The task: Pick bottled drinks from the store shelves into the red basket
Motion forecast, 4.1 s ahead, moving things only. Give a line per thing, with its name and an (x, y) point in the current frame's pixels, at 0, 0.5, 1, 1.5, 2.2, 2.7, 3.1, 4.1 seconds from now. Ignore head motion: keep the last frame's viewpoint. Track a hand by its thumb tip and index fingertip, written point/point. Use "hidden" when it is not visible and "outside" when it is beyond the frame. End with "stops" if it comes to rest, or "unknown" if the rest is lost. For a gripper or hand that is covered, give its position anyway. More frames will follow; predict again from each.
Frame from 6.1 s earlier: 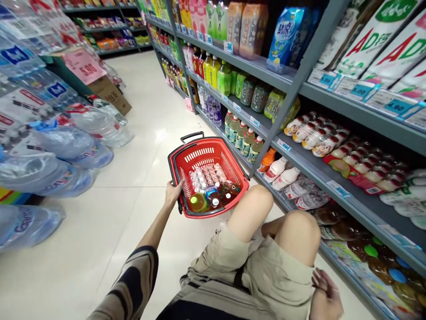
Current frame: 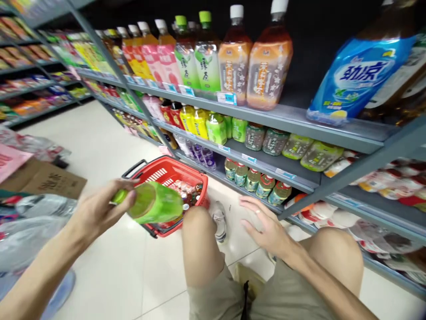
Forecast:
light green drink bottle with yellow-green cap: (153, 203) (270, 181) (252, 171) (239, 164) (227, 133) (229, 132) stops
left hand: (134, 192)/(131, 192) (248, 131)/(249, 137) (252, 179)/(268, 174) (234, 167)/(234, 157) (220, 141)/(221, 132) (221, 136)/(221, 130) (224, 146)/(225, 136) (217, 146)/(221, 143)
right hand: (243, 221)/(237, 202) (288, 209)/(264, 179) unknown

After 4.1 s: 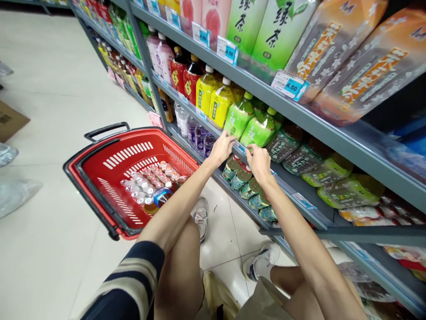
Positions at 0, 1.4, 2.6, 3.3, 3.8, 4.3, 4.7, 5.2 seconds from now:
blue-label iced tea bottle with white cap: (163, 196) hidden hidden (165, 179) (271, 206) (277, 206) (275, 208) (278, 210)
left hand: (234, 142)/(239, 140) (253, 113)/(247, 105) unknown
right hand: (246, 151)/(247, 149) (254, 131)/(275, 115) (225, 241)/(224, 235) (240, 227)/(237, 221) (284, 217)/(280, 192) (309, 210)/(289, 195) (304, 213)/(286, 195) (308, 216)/(292, 196)

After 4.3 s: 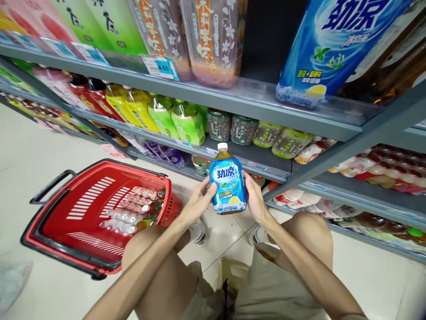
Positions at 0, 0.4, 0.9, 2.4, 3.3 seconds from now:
blue-label iced tea bottle with white cap: (227, 182) (226, 185) (227, 186) hidden outside

